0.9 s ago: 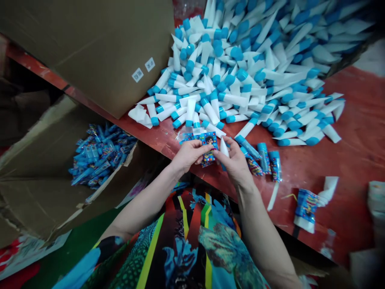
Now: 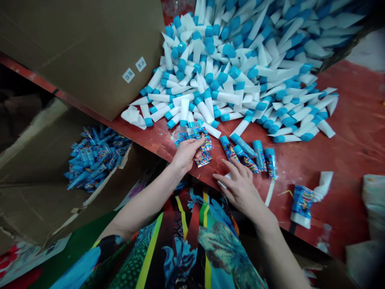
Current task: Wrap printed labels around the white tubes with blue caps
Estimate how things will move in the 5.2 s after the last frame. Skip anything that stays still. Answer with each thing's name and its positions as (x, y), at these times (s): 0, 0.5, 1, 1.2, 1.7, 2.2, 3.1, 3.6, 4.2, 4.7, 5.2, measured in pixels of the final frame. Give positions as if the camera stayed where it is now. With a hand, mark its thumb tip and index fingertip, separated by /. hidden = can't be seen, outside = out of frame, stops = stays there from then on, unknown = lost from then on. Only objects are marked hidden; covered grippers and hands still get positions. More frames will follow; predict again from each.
white tube with blue cap: (225, 180) (236, 178) (243, 183) (224, 176) (217, 165) (220, 161) (218, 151) (243, 161) (222, 175) stops
blue printed label sleeve: (203, 149) (207, 148) (206, 152) (210, 153) (207, 150) (212, 140) (219, 152) (246, 162) (222, 178) stops
white tube with blue cap: (242, 127) (242, 127) (242, 127) (242, 127) (242, 127) (242, 127) (242, 127) (242, 127) (243, 125) (237, 125) (206, 151)
left hand: (210, 135)/(200, 146) (211, 140)/(205, 149) (210, 141)/(206, 152) (213, 143)/(208, 154) (211, 141)/(206, 152) (220, 146)/(213, 157) (224, 144)/(213, 131) (218, 155)/(216, 150) (179, 145)/(178, 146) (180, 143)/(179, 135) (177, 141)/(179, 140)
right hand: (218, 183)/(211, 175) (237, 175)/(242, 169) (233, 181)/(238, 165) (218, 174)/(223, 155) (211, 164)/(210, 147) (211, 158)/(213, 148) (220, 168)/(220, 157) (246, 174)/(245, 170) (236, 126)/(247, 121) (231, 132)/(235, 119) (198, 154)/(201, 148)

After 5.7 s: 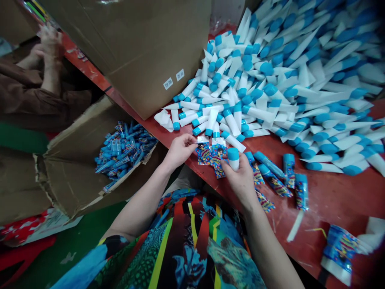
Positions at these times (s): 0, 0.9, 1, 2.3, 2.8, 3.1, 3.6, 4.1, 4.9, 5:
white tube with blue cap: (233, 159) (233, 152) (244, 152) hidden (238, 173) (238, 171) (240, 175) (236, 165) (265, 177) (265, 177)
blue printed label sleeve: (219, 156) (221, 149) (227, 148) (230, 158) (231, 159) (234, 152) (232, 154) (237, 167) (266, 179) (266, 179)
left hand: (197, 144)/(196, 145) (209, 154)/(202, 153) (204, 155)/(201, 147) (229, 148)/(225, 156) (232, 146)/(224, 157) (244, 153)/(232, 167) (248, 162)/(235, 179) (249, 158)/(234, 142) (215, 148)/(211, 149) unknown
right hand: (219, 157)/(224, 155) (220, 150)/(225, 147) (226, 148)/(232, 145) unknown

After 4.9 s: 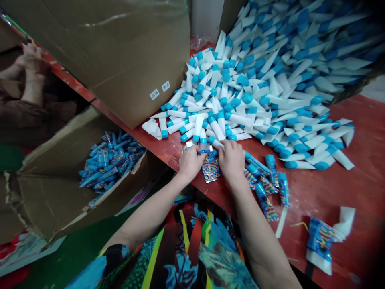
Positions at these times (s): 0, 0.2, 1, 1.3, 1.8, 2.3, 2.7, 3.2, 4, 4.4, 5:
white tube with blue cap: (217, 143) (216, 143) (245, 144) (255, 156) (243, 160) (240, 161) (240, 161) (239, 163) (228, 178) (226, 177) (228, 174)
blue printed label sleeve: (208, 159) (211, 159) (229, 160) (219, 152) (228, 151) (223, 159) (224, 153) (220, 162) (215, 165) (216, 160) (218, 153)
right hand: (221, 149)/(219, 144) (218, 148)/(216, 141) (236, 153)/(237, 147) (239, 159)/(244, 162) (223, 157)/(225, 162) (221, 160)/(228, 171) (222, 159)/(225, 168) (223, 159)/(224, 169) (221, 177)/(222, 171) (219, 177)/(223, 165) (221, 174)/(225, 166)

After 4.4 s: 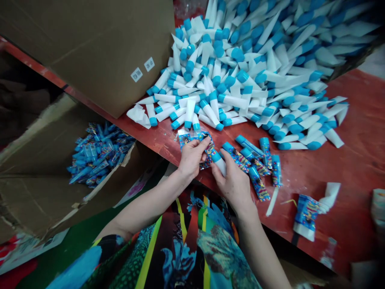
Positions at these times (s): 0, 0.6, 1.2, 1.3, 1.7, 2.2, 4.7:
white tube with blue cap: (219, 163) (221, 160) (222, 165) (223, 159) (222, 159) (235, 160) hidden
blue printed label sleeve: (209, 147) (210, 139) (217, 141) (220, 147) (222, 160) (236, 163) hidden
white tube with blue cap: (235, 120) (235, 120) (235, 120) (235, 120) (235, 120) (235, 120) (234, 151)
blue printed label sleeve: hidden hidden hidden hidden hidden (200, 145) (211, 155)
left hand: (210, 136)/(204, 148) (222, 143)/(213, 158) (231, 147)/(222, 165) (234, 152)/(223, 168) (229, 146)/(215, 132) (227, 157)/(220, 148) (213, 145)/(207, 155)
right hand: (213, 163)/(216, 151) (214, 160)/(219, 152) (223, 169)/(222, 161) (224, 167)/(224, 159) (222, 174)/(222, 160) (238, 174)/(241, 170) (220, 149)/(222, 145)

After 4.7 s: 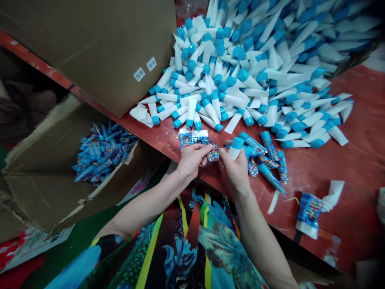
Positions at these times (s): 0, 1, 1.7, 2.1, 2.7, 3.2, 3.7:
white tube with blue cap: (236, 149) (221, 161) (221, 157) (234, 157) hidden hidden hidden
blue printed label sleeve: (212, 153) (212, 144) (222, 158) (233, 159) hidden hidden hidden
white tube with blue cap: (233, 122) (233, 122) (233, 122) (233, 122) (233, 122) (241, 116) (217, 137)
left hand: (215, 142)/(209, 153) (224, 147)/(215, 161) (232, 146)/(221, 141) (249, 159)/(235, 149) (187, 145)/(187, 146) (186, 143)/(186, 145) (192, 143)/(191, 136)
right hand: (222, 147)/(223, 143) (212, 161)/(214, 151) (223, 171)/(223, 159) (233, 168)/(237, 168) (262, 138)/(256, 133) (235, 120)/(247, 108) (207, 138)/(210, 130)

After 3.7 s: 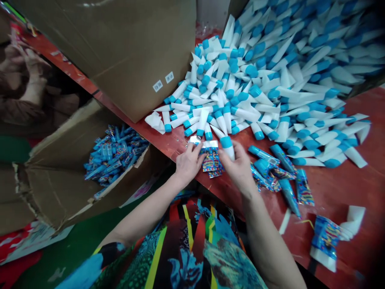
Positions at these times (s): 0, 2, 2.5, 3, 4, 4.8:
white tube with blue cap: (228, 149) hidden hidden (235, 170) (234, 168) (247, 162)
blue printed label sleeve: (210, 154) (232, 156) (232, 160) (225, 156) (227, 144) (247, 165)
left hand: (201, 153)/(200, 145) (236, 153)/(228, 162) (238, 151)/(228, 162) (224, 146)/(221, 155) (242, 151)/(229, 166) (267, 162)/(247, 172)

